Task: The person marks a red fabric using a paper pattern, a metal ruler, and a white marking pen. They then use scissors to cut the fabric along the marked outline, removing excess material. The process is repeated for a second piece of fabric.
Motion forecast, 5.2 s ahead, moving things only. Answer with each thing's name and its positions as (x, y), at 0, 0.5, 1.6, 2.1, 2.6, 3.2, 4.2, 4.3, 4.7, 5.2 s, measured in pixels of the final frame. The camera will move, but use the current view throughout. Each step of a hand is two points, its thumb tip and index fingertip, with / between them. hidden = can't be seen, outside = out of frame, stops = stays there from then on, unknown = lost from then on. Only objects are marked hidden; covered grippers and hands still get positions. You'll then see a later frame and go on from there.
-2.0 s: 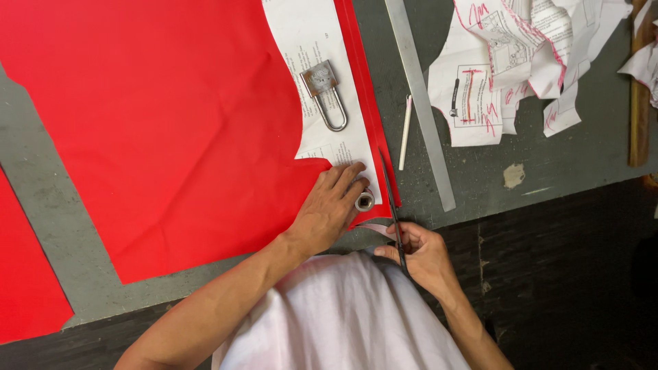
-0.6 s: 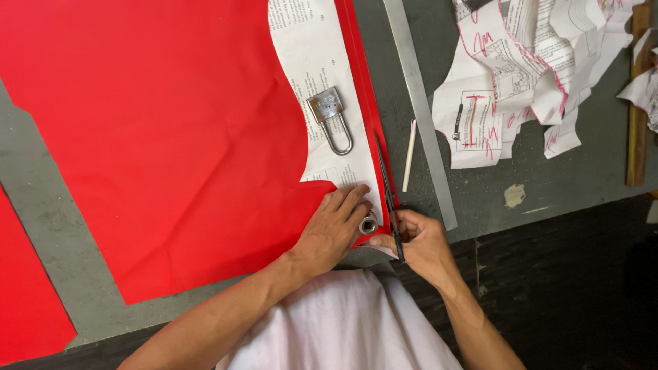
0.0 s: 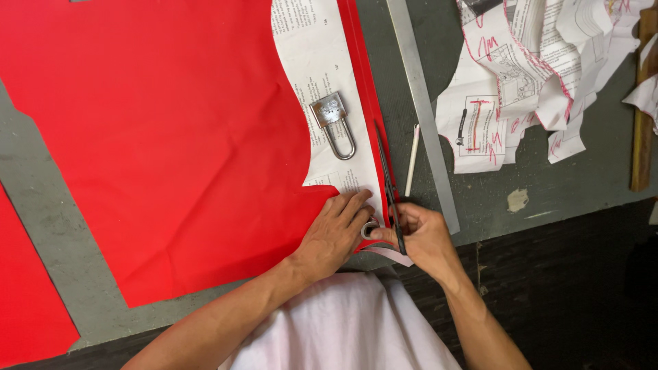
black scissors with red-trimmed handles: (392, 195) (388, 181) (381, 143) (377, 123) (374, 106) (369, 82) (365, 57) (362, 46) (362, 39) (358, 25)
right hand: (374, 235)/(380, 221) (370, 220)/(378, 207) (364, 183)/(371, 170) (359, 167)/(366, 155) (355, 154)/(365, 144) (351, 132)/(362, 123) (344, 107)/(356, 99) (342, 98)/(354, 93) (342, 89)/(354, 83) (338, 74)/(349, 69)

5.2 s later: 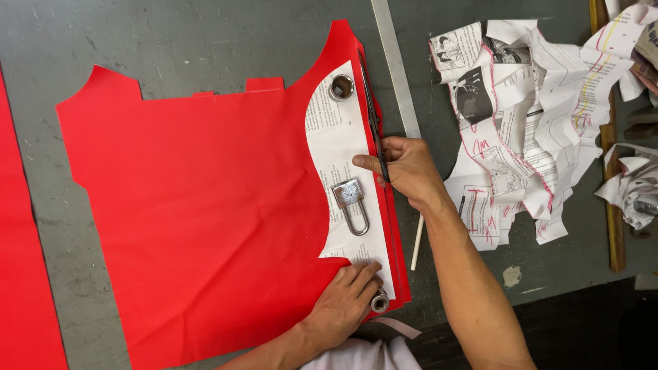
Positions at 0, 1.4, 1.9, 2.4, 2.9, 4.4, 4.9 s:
black scissors with red-trimmed handles: (374, 123) (437, 176) (458, 278) (376, 320) (349, 330) (388, 250) (385, 249)
left hand: (366, 302)/(377, 280) (392, 323)/(386, 273) (356, 314)/(342, 298) (296, 299)/(287, 294) (284, 306)/(276, 298) (336, 321)/(327, 316) (337, 319)/(327, 316)
right hand: (355, 161)/(364, 155) (415, 220)/(420, 203) (439, 328)/(439, 301) outside/(370, 351) outside/(346, 362) (419, 290)/(411, 261) (417, 287)/(412, 261)

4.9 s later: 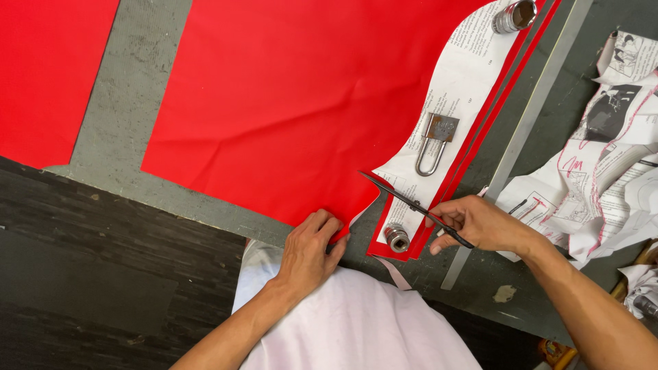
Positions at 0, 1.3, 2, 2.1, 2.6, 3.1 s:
black scissors with red-trimmed handles: (417, 208) (301, 222) (297, 213) (297, 214) (297, 211) (297, 207)
red fabric sheet with notched edges: (306, 70) (309, 35) stops
left hand: (345, 238)/(338, 230) (291, 165)/(276, 159) (290, 163)/(277, 158) (290, 163)/(277, 156) (289, 163)/(273, 155) (288, 162)/(270, 155)
right hand: (430, 253)/(432, 232) (256, 239)/(269, 235) (250, 219)/(262, 223) (251, 219)/(263, 221) (250, 215)/(261, 220) (252, 212)/(261, 217)

